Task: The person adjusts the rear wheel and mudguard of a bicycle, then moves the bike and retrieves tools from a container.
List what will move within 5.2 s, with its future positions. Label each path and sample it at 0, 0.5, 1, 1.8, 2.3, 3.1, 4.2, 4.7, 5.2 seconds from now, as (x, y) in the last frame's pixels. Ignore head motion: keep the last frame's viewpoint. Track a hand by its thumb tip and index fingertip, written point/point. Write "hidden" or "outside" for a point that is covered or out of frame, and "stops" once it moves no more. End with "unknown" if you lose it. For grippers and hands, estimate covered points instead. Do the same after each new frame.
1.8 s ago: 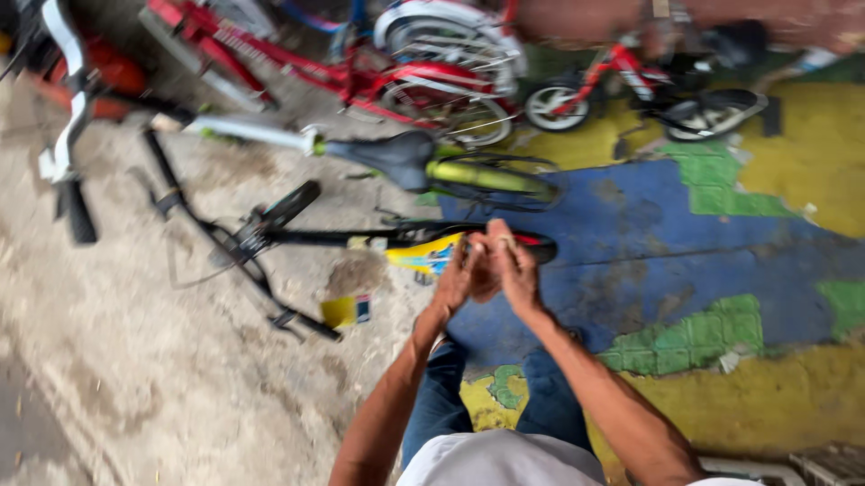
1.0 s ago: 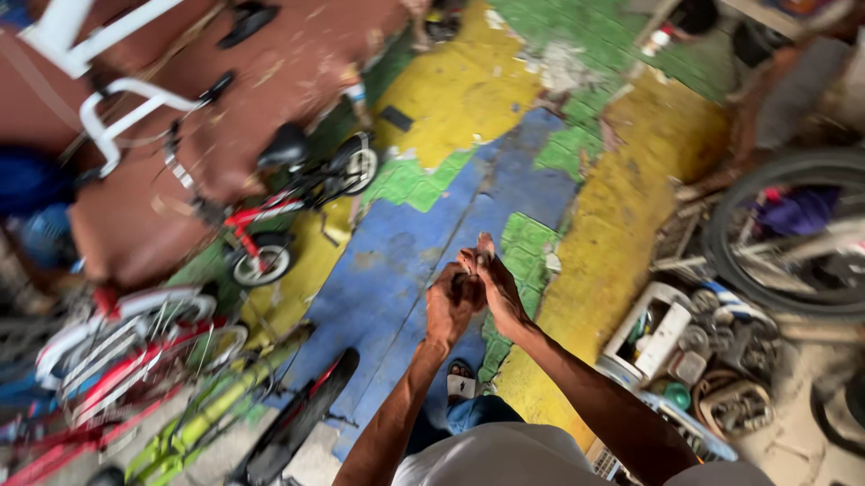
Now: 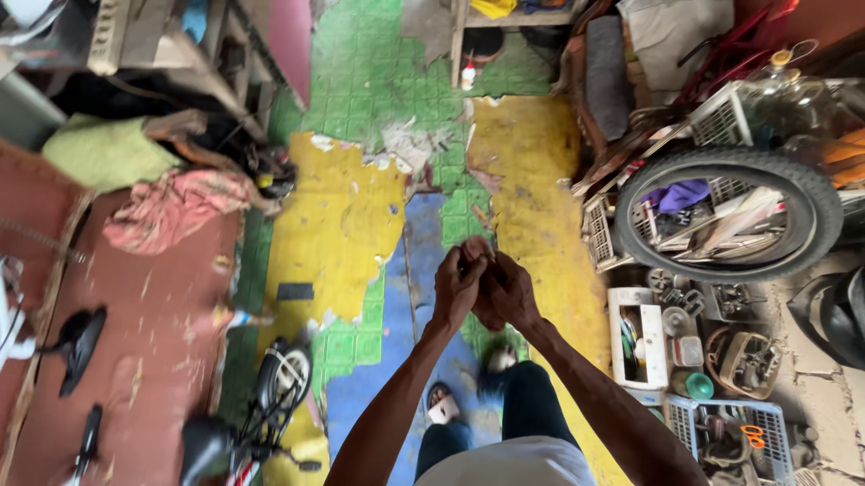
reddish cloth rag: (482, 281) (529, 157) (503, 73) outside outside outside outside outside outside
left hand: (483, 258)/(474, 261) (529, 122)/(525, 133) (493, 45)/(488, 58) outside outside outside outside outside outside
right hand: (487, 272)/(490, 261) (532, 143)/(538, 145) (503, 48)/(502, 48) outside outside outside outside outside outside

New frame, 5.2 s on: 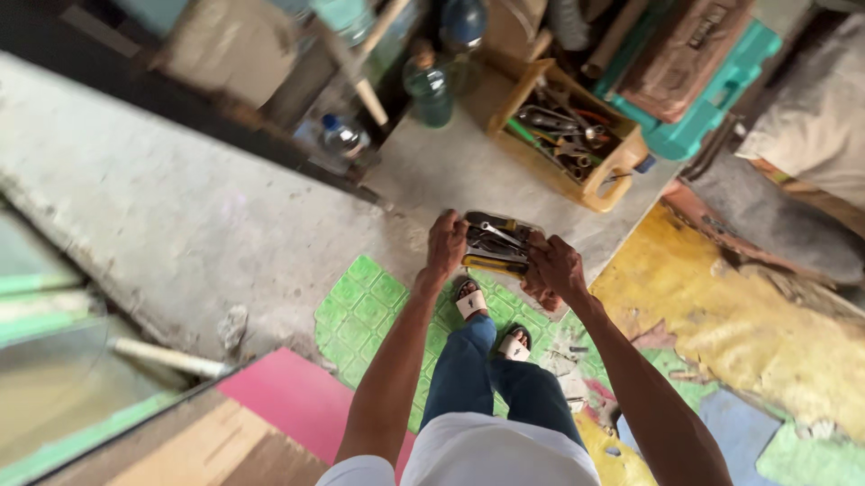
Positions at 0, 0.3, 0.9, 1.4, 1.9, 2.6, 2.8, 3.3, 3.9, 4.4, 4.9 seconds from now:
reddish cloth rag: (539, 283) (538, 315) (426, 327) (267, 289) (202, 192) (234, 168) (266, 173) (292, 171) (320, 180) (329, 184) (322, 189)
clear plastic container: (499, 244) (493, 267) (403, 286) (284, 263) (234, 190) (252, 165) (278, 169) (303, 167) (323, 176) (330, 175) (326, 181)
bunch of wrenches and hand tools: (497, 243) (491, 272) (384, 298) (234, 271) (166, 181) (195, 137) (231, 143) (264, 147) (289, 157) (295, 149) (289, 147)
left hand: (465, 218)/(457, 218) (452, 255)/(443, 264) (347, 283)/(335, 307) (199, 256)/(190, 278) (134, 171)/(136, 182) (180, 125)/(180, 134) (220, 131)/(218, 139) (264, 134)/(262, 140) (286, 148)/(290, 150) (290, 146)/(291, 154) (287, 149)/(286, 158)
right hand: (529, 248)/(541, 252) (526, 278)/(536, 280) (402, 298)/(408, 290) (243, 261)/(255, 256) (182, 170)/(195, 166) (233, 149)/(242, 151) (264, 156)/(272, 157) (288, 154)/(295, 155) (317, 168)/(312, 171) (330, 168)/(326, 172) (325, 173)/(318, 178)

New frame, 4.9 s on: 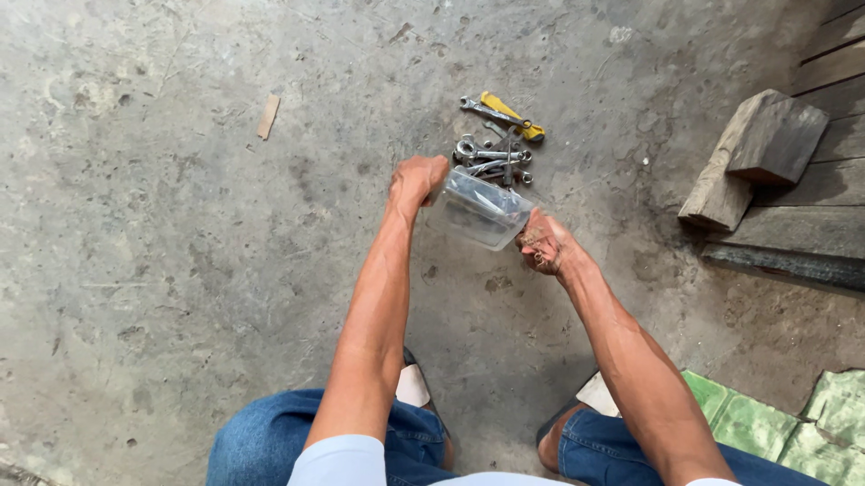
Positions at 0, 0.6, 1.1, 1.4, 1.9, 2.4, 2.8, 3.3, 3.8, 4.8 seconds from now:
reddish cloth rag: (538, 242) (479, 263) (463, 221) (445, 221) (436, 156) (399, 189) (447, 138) (474, 119) (463, 126) (511, 131)
clear plastic container: (484, 211) (419, 233) (382, 225) (377, 226) (378, 196) (422, 156) (445, 141) (461, 150) (449, 157) (428, 150)
left hand: (437, 167)/(432, 189) (394, 187)/(386, 199) (346, 194)/(347, 182) (339, 195)/(341, 180) (338, 196)/(343, 187) (362, 162)/(379, 155) (398, 136)/(409, 130) (418, 133)/(432, 125) (406, 130)/(421, 121) (382, 121)/(391, 113)
right hand: (531, 201)/(524, 217) (470, 227)/(462, 230) (458, 226)/(457, 216) (454, 220)/(436, 200) (441, 173)/(444, 162) (406, 204)/(393, 199) (448, 145)/(442, 132) (490, 127)/(481, 126) (472, 137)/(467, 121) (516, 146)/(500, 144)

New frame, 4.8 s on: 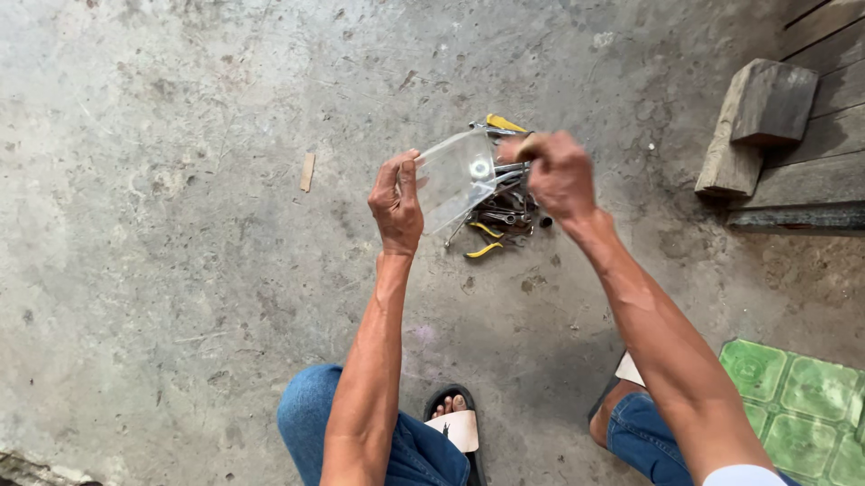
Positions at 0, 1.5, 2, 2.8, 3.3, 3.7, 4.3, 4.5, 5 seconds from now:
reddish cloth rag: (520, 149) (421, 198) (478, 215) (476, 169) (476, 212) (468, 208) (470, 219) (464, 215) (449, 218)
clear plastic container: (453, 180) (443, 177) (423, 194) (427, 203) (411, 207) stops
large silver socket: (480, 169) (480, 169) (480, 169) (471, 182) (465, 190) (458, 194) (451, 188) (450, 185) (433, 195)
left hand: (411, 163)/(417, 154) (403, 165)/(407, 163) (378, 178)/(385, 172) (425, 190)/(411, 182) (461, 190)/(456, 180) (454, 188)/(461, 189) (448, 190)/(455, 198) (442, 188)/(449, 198) (436, 186)/(444, 186)
right hand: (528, 160)/(513, 161) (414, 203)/(402, 197) (493, 210)/(477, 216) (475, 170)/(479, 162) (472, 176)/(461, 169) (479, 178)/(464, 165) (457, 181)/(449, 168) (462, 173)/(455, 165) (439, 202)/(439, 184)

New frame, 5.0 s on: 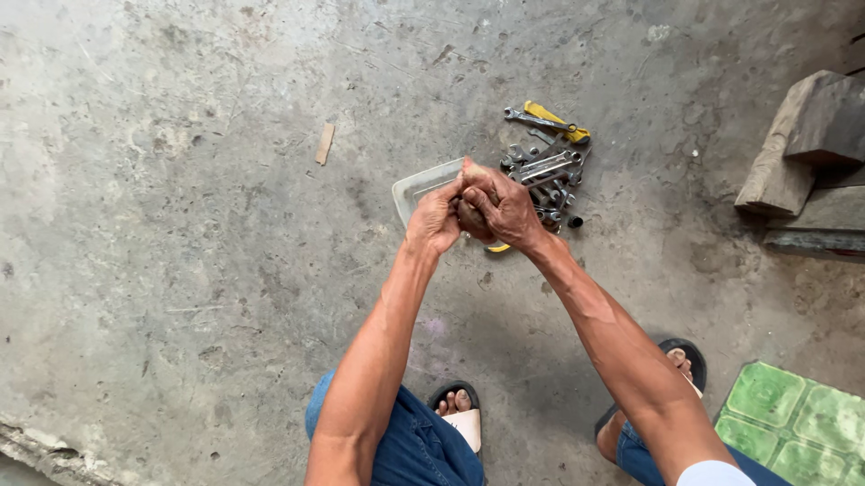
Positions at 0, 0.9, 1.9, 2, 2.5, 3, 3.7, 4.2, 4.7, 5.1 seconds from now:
reddish cloth rag: (476, 211) (574, 220) (512, 226) (514, 221) (508, 212) (507, 216) (521, 193) (523, 196) (512, 172) (474, 156)
large silver socket: (458, 184) (426, 199) (437, 201) stops
small dark socket: (576, 221) hidden (501, 198) (498, 193) (494, 198) (498, 195) (505, 192) (494, 195) (493, 173) (460, 165)
left hand: (461, 175)/(470, 176) (437, 200)/(429, 200) (508, 207)/(502, 188) (500, 202)/(498, 182) (501, 204)/(504, 184) (495, 199)/(501, 169) (503, 192)/(507, 187) (506, 191)/(504, 191) (502, 180)/(499, 166) (470, 171)/(464, 154)
right hand: (467, 192)/(469, 174) (570, 221)/(578, 216) (516, 193)/(508, 186) (533, 179)/(519, 173) (515, 172)/(502, 169) (509, 179)/(503, 163) (519, 186)/(515, 171) (526, 178)/(518, 174) (505, 163)/(504, 158) (466, 156)/(469, 150)

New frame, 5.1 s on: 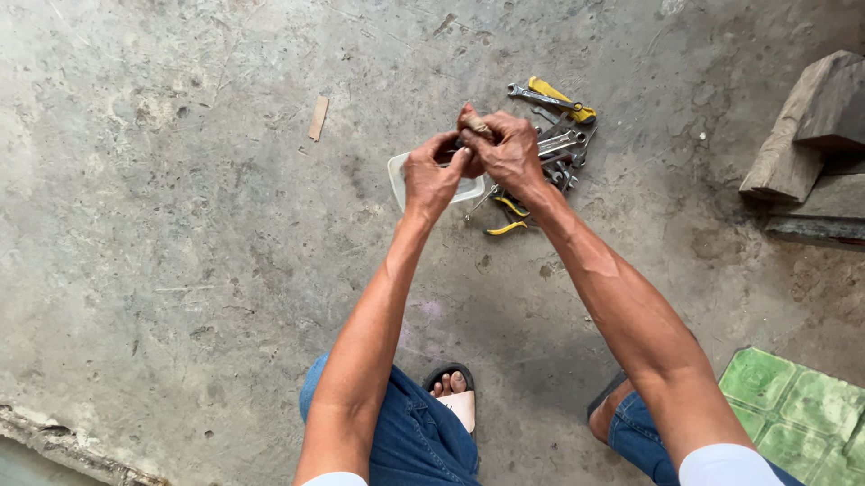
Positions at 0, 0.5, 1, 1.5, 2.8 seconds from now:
reddish cloth rag: (472, 135) (482, 166) (547, 192) (585, 203) outside
small dark socket: (457, 144) (431, 168) hidden hidden hidden
left hand: (467, 151)/(461, 133) (438, 166)/(433, 163) (422, 184)/(407, 163) (442, 161)/(422, 133) unknown
right hand: (463, 135)/(467, 129) (482, 145)/(484, 144) (547, 185)/(556, 175) (581, 179)/(596, 169) outside

